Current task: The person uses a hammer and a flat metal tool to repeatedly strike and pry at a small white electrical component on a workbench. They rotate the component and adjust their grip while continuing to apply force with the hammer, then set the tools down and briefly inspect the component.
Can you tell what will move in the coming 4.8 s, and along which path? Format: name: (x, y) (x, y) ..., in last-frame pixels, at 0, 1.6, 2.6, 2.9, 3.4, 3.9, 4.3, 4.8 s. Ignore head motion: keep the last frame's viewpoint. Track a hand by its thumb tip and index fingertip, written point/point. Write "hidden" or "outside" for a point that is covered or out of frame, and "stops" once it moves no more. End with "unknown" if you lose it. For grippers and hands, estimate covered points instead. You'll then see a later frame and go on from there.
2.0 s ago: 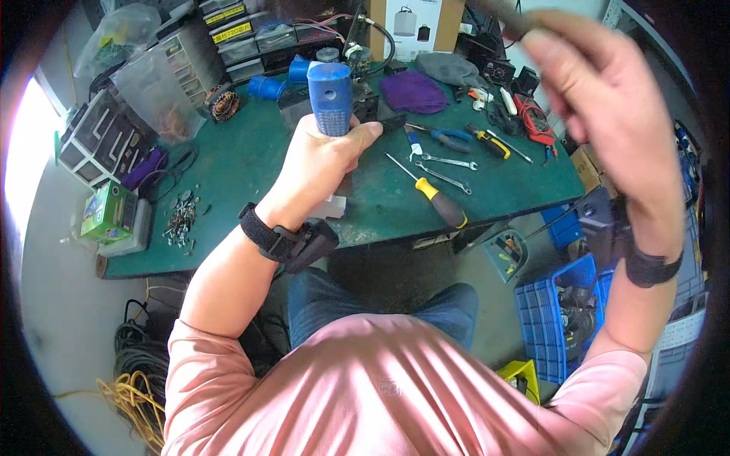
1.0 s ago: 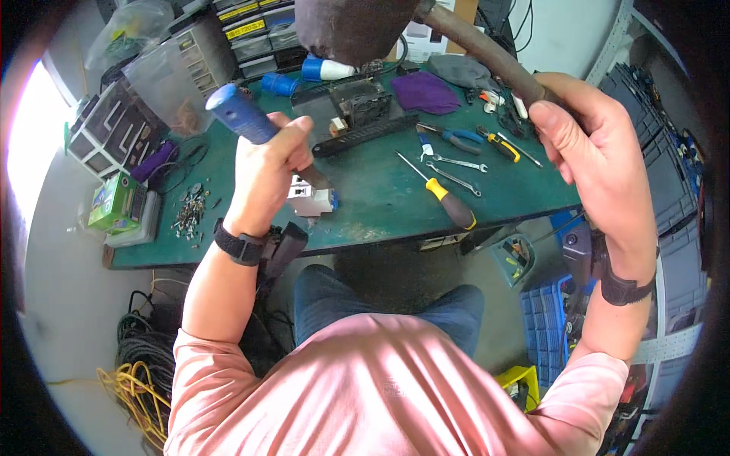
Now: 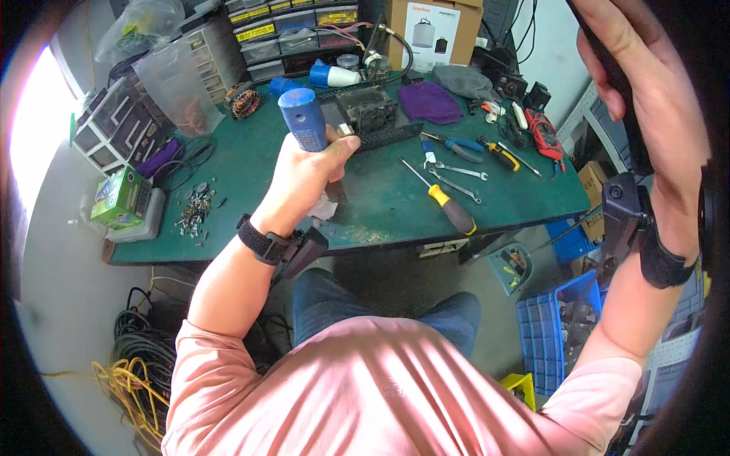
blue-handled metal scraper: (310, 136) (365, 150) (318, 126) (280, 135) (266, 154) (360, 223) (454, 236) (448, 227)
black rubber mallet: (610, 68) (502, 89) (501, 110) (477, 127) (467, 134) (461, 148) stops
left hand: (352, 140)/(333, 158) (388, 169)/(368, 177) (359, 129)/(332, 149) (319, 123)/(304, 147) (295, 168)/(276, 176) (407, 243)/(400, 235) (390, 237)/(384, 213) (311, 217)/(308, 177)
right hand: (570, 33)/(552, 32) (559, 175)/(547, 150) (524, 154)/(528, 146) (493, 147)/(500, 143) (481, 153)/(488, 144) (449, 257)/(449, 212) (461, 257)/(463, 236) (468, 260)/(468, 242)

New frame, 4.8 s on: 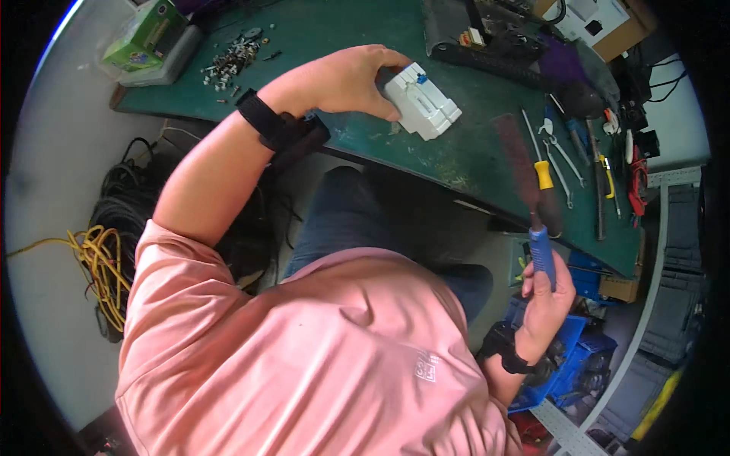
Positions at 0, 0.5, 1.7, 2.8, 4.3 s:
blue-handled metal scraper: (535, 217) (532, 212) (547, 224) (609, 113) (568, 59)
white circuit breaker with blue switch: (422, 101) (431, 117) (474, 142) (466, 142) (467, 144)
left hand: (392, 116)/(409, 64) (409, 122)/(431, 90) (449, 148)/(476, 112) (443, 151)/(456, 117) (446, 155)/(460, 119)
right hand: (537, 268)/(544, 246) (538, 259)/(543, 238) (549, 271)/(557, 253) (666, 92)/(654, 86) (620, 24)/(599, 20)

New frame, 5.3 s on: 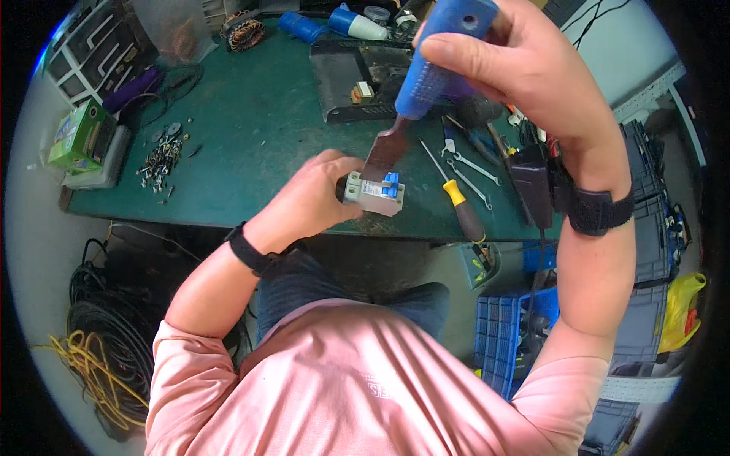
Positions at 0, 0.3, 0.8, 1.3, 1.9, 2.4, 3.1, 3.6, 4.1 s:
blue-handled metal scraper: (411, 108) (439, 89) (443, 41) (428, 70) (428, 62) (439, 71) (445, 69) (438, 69) (420, 64)
black rubber mallet: (493, 135) (493, 135) (493, 135) (494, 142) (526, 114) (589, 14) hidden (691, 191) (628, 137)
left hand: (356, 204)/(363, 159) (429, 129)/(427, 80) (464, 90)/(460, 91) (477, 104)/(461, 103) (476, 97)/(460, 95) (482, 108)/(467, 108) (484, 108)/(474, 105) (477, 107)/(471, 102) (461, 102)/(467, 97)
right hand: (428, 45)/(434, 56) (428, 45)/(434, 56) (466, 51)/(465, 58) (507, 158)/(510, 144) (540, 134)/(542, 131) (642, 90)/(615, 92) unknown

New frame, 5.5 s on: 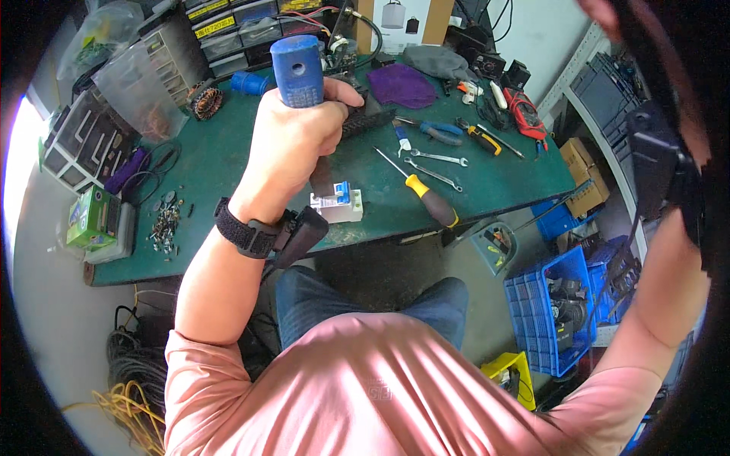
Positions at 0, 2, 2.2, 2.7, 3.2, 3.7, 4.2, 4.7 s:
blue-handled metal scraper: (301, 93) (154, 164) (243, 191) (294, 171) (436, 182) (429, 211) (459, 203) (433, 164)
black rubber mallet: (648, 57) (466, 104) (449, 105) (452, 125) stops
white circuit breaker with blue switch: (336, 204) (336, 204) (336, 204) (336, 204) (336, 204) (338, 204) (333, 196) (332, 185)
left hand: (342, 112)/(354, 101) (210, 154)/(211, 155) (273, 196)/(257, 188) (360, 214)/(357, 207) (321, 245)/(312, 210) (323, 224)/(318, 193) (316, 206)/(325, 180) (317, 195)/(328, 162)
right hand: (593, 28)/(580, 38) (474, 112)/(479, 107) (459, 115)/(463, 110) (404, 219)/(409, 156) (444, 238)/(445, 209) (445, 255)/(443, 231) (498, 231)/(503, 203) (469, 165)/(471, 146)

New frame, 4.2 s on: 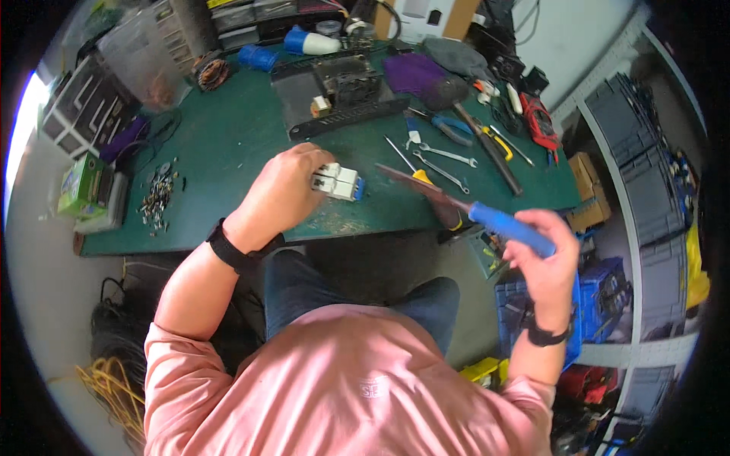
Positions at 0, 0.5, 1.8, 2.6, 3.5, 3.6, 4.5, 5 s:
blue-handled metal scraper: (470, 209) (450, 164) (418, 111) (233, 105) (200, 109) (201, 109) (193, 117) (249, 186)
white circuit breaker with blue switch: (338, 182) (339, 171) (311, 167) (286, 169) (237, 168) (237, 168) (280, 166) (298, 158)
left hand: (318, 191)/(331, 165) (321, 180)/(336, 147) (299, 180)/(303, 144) (272, 185)/(265, 164) (204, 71)/(207, 63) (205, 69)/(208, 63) (188, 73)/(190, 92) (200, 126)/(240, 156)
right hand: (507, 244)/(516, 215) (489, 171)/(494, 151) (444, 81)/(434, 81) (241, 67)/(252, 58) (183, 76)/(199, 56) (183, 77)/(198, 57) (304, 183)/(309, 147) (338, 251)/(348, 199)

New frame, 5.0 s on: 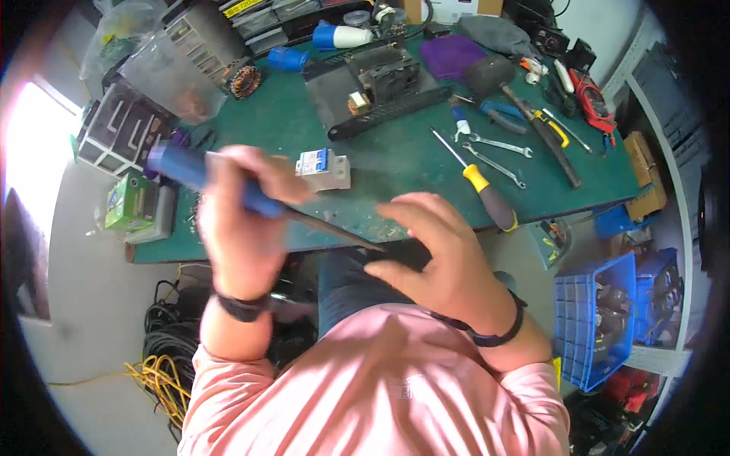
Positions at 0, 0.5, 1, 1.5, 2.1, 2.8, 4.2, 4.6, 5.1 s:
blue-handled metal scraper: (271, 207) (490, 219) (509, 239) (540, 224) (439, 149) (538, 201) (486, 155) (482, 145) (466, 136)
white circuit breaker with blue switch: (323, 171) (323, 171) (324, 167) (353, 218) (348, 204) (380, 194) (396, 195) stops
left hand: (211, 152)/(259, 177) (369, 205)/(365, 131) (324, 190)/(321, 152) (372, 228)/(364, 189) (375, 212)/(364, 180) (373, 213)/(368, 170) (382, 206)/(395, 167) (377, 204)/(389, 165) (381, 208)/(393, 170)
right hand: (378, 265)/(387, 208) (473, 241)/(473, 217) (510, 246)/(506, 222) (560, 240)/(557, 175) (456, 152)/(462, 92) (543, 211)/(559, 168) (469, 171)/(465, 143) (461, 163)/(457, 140) (442, 162)/(437, 133)

